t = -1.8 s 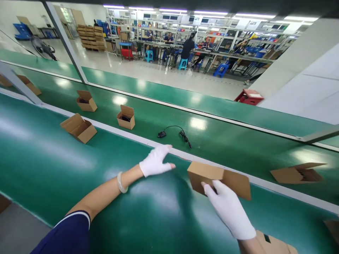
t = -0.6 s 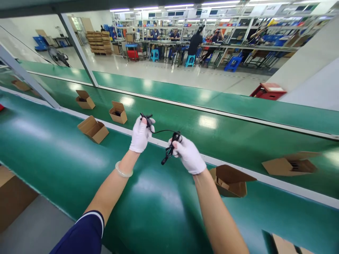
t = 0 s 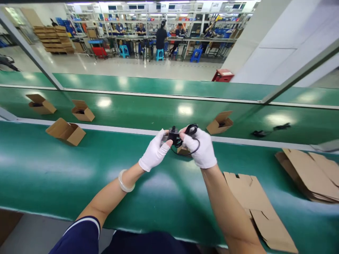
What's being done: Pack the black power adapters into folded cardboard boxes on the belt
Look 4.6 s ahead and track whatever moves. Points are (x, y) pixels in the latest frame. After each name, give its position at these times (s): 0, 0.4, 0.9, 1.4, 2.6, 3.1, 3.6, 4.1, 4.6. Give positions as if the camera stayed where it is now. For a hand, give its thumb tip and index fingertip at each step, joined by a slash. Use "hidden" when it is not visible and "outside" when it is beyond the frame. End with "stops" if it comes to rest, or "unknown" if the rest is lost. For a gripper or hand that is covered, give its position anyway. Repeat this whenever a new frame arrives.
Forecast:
small cardboard box: (184, 150) (189, 148) (189, 145) (185, 142) (179, 143) (176, 141) (181, 120) (167, 118) (167, 118)
black power adapter with cord: (180, 137) (188, 144) (186, 146) hidden (177, 145) (176, 143) (182, 121) (167, 119) (167, 119)
small cardboard box: (257, 208) (257, 208) (257, 208) (257, 208) (257, 208) (258, 210) (266, 212) (223, 171) (176, 170)
left hand: (170, 137)/(171, 131) (183, 145)/(188, 136) (181, 146)/(184, 139) (177, 148)/(179, 139) (172, 140)/(172, 135) (169, 135)/(170, 131) (178, 116)/(171, 112) (223, 210)/(210, 154) (182, 197)/(182, 158)
right hand: (182, 133)/(183, 134) (193, 143)/(189, 141) (190, 157)/(185, 148) (179, 149)/(178, 147) (177, 153)/(182, 151) (250, 175)/(261, 180) (252, 182)/(258, 188) (222, 150)/(214, 146) (183, 145)/(182, 148)

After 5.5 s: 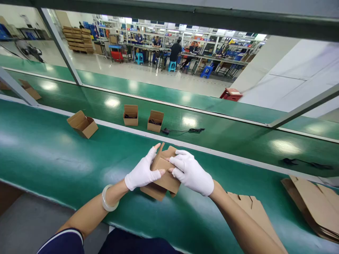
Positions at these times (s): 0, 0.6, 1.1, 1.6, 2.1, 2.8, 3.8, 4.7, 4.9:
small cardboard box: (162, 173) (168, 172) (167, 173) (161, 140) (200, 155) (203, 156) stops
black power adapter with cord: (180, 131) (180, 131) (180, 131) (180, 131) (148, 122) (150, 96) (184, 155) (203, 152) (207, 152)
left hand: (165, 170)/(161, 146) (164, 179)/(161, 169) (165, 177)/(161, 168) (160, 148)/(158, 137) (133, 123)/(135, 120) (146, 94)/(149, 95) (170, 152)/(166, 147) (193, 155)/(196, 149) (191, 155)/(195, 150)

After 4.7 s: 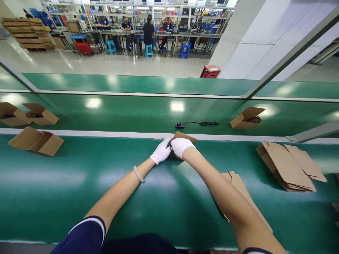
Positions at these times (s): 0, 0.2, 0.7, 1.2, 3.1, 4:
small cardboard box: (181, 146) (178, 147) (172, 145) (123, 117) outside outside
black power adapter with cord: (172, 146) (173, 146) (140, 127) (116, 114) outside outside
black power adapter with cord: (194, 124) (194, 124) (194, 124) (194, 124) hidden (121, 138)
left hand: (172, 146)/(175, 139) (170, 146)/(175, 140) (167, 148)/(170, 141) (117, 114)/(118, 111) unknown
right hand: (173, 146)/(174, 146) (174, 151)/(174, 151) (169, 149)/(168, 150) (177, 120)/(175, 117) unknown

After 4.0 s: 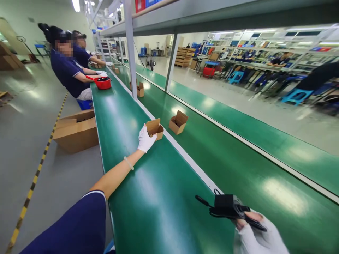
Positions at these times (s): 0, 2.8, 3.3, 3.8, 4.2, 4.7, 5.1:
small cardboard box: (155, 130) hidden outside outside (317, 228) (213, 148) (213, 148)
black power adapter with cord: (229, 207) hidden (200, 207) (199, 200) (230, 171) (217, 155) (217, 155)
left hand: (155, 133)/(146, 123) (208, 218)/(210, 204) (205, 220)/(209, 199) (217, 211)/(221, 191) (259, 188)/(256, 173) (197, 184)/(199, 172) (191, 188)/(193, 179)

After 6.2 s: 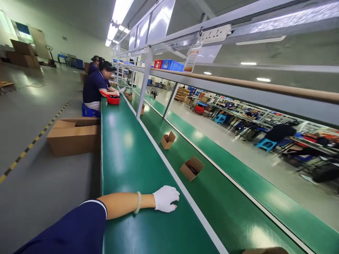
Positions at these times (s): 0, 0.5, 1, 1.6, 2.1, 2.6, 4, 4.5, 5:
left hand: (174, 206)/(176, 200) (173, 204)/(176, 201) (173, 196)/(175, 192) (173, 194)/(174, 186) (171, 195)/(172, 189) (173, 198)/(174, 191) (170, 194)/(170, 187) (176, 202)/(176, 195) (176, 205)/(177, 198)

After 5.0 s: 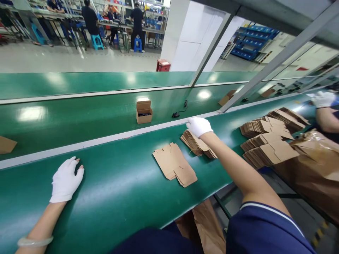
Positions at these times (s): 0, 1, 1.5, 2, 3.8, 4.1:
stack of flat cardboard blanks: (199, 144) (182, 144) stops
small cardboard box: (174, 164) (165, 148) (86, 183) (92, 190) (111, 149) (134, 147)
left hand: (81, 164)/(79, 159) (150, 194)/(131, 154) (84, 190)/(88, 161) (94, 188)/(90, 162) (113, 162)/(103, 141) (111, 134)/(103, 126)
right hand: (186, 124)/(187, 126) (170, 131)/(168, 127) (111, 150)/(108, 148) (98, 174)/(105, 173) (133, 151)/(134, 152) (134, 154)/(132, 153)

